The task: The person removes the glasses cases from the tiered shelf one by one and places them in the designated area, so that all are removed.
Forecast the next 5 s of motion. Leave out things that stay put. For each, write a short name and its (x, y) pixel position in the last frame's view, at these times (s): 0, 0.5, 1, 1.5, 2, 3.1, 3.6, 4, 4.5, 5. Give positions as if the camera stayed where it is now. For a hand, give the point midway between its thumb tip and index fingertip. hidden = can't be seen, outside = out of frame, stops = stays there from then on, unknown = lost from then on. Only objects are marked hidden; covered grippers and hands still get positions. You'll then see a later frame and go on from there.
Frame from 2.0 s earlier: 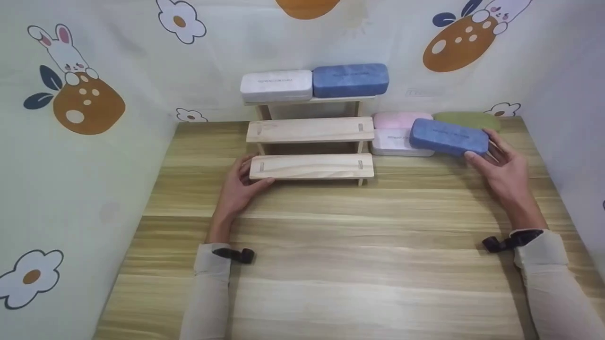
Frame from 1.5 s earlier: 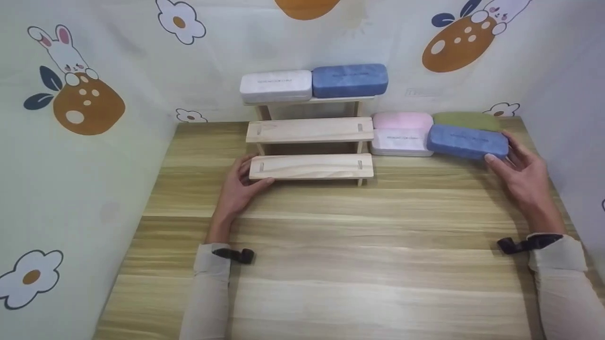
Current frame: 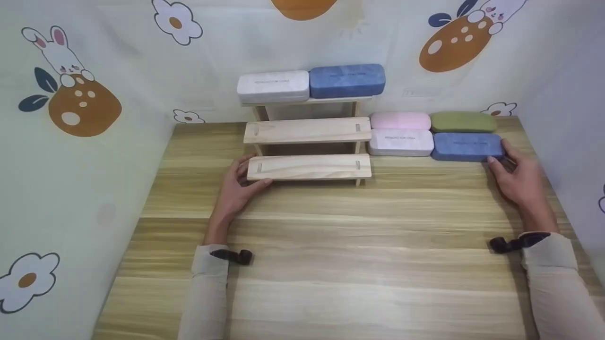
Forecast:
blue glasses case: (347, 80) (347, 80) (347, 80) (347, 80) (347, 80) (347, 80) (349, 83) (359, 91) (374, 107) (400, 120)
right hand: (494, 150) (494, 147) (496, 141) (439, 125) (393, 109) (373, 79) (373, 86) (381, 101) (397, 118) (423, 129)

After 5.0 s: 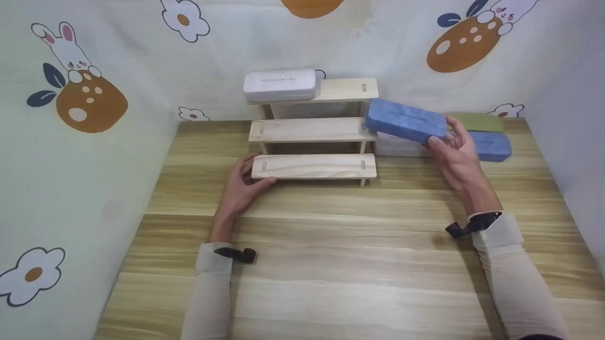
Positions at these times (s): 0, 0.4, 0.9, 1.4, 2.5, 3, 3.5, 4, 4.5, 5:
blue glasses case: (406, 121) (420, 131) (423, 143) (422, 157) (411, 165) (411, 164) (410, 164) (417, 165) stops
right hand: (430, 131) (444, 139) (447, 150) (447, 160) (434, 170) (434, 170) (433, 170) (434, 167) (408, 141) (359, 122)

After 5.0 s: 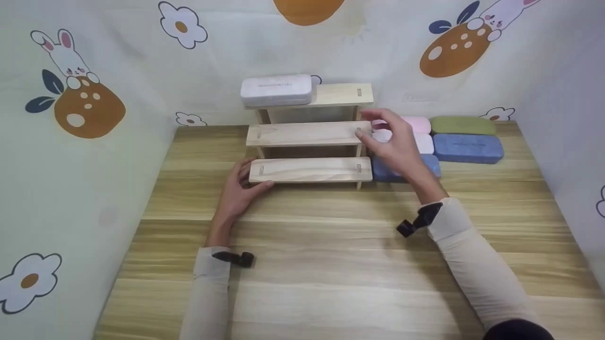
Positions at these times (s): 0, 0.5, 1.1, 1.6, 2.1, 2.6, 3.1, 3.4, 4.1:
white glasses case: (276, 91) (276, 91) (276, 91) (276, 91) (277, 92) (280, 93) (294, 102) (314, 114) (370, 133)
right hand: (355, 126) (320, 105) (305, 92) (299, 89) (296, 94) (297, 97) (315, 105) (336, 114) (393, 136)

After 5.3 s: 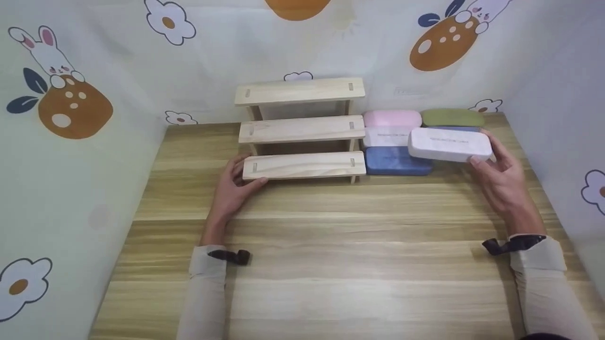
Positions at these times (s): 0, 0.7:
white glasses case: (450, 145) (478, 160)
right hand: (474, 149) (503, 164)

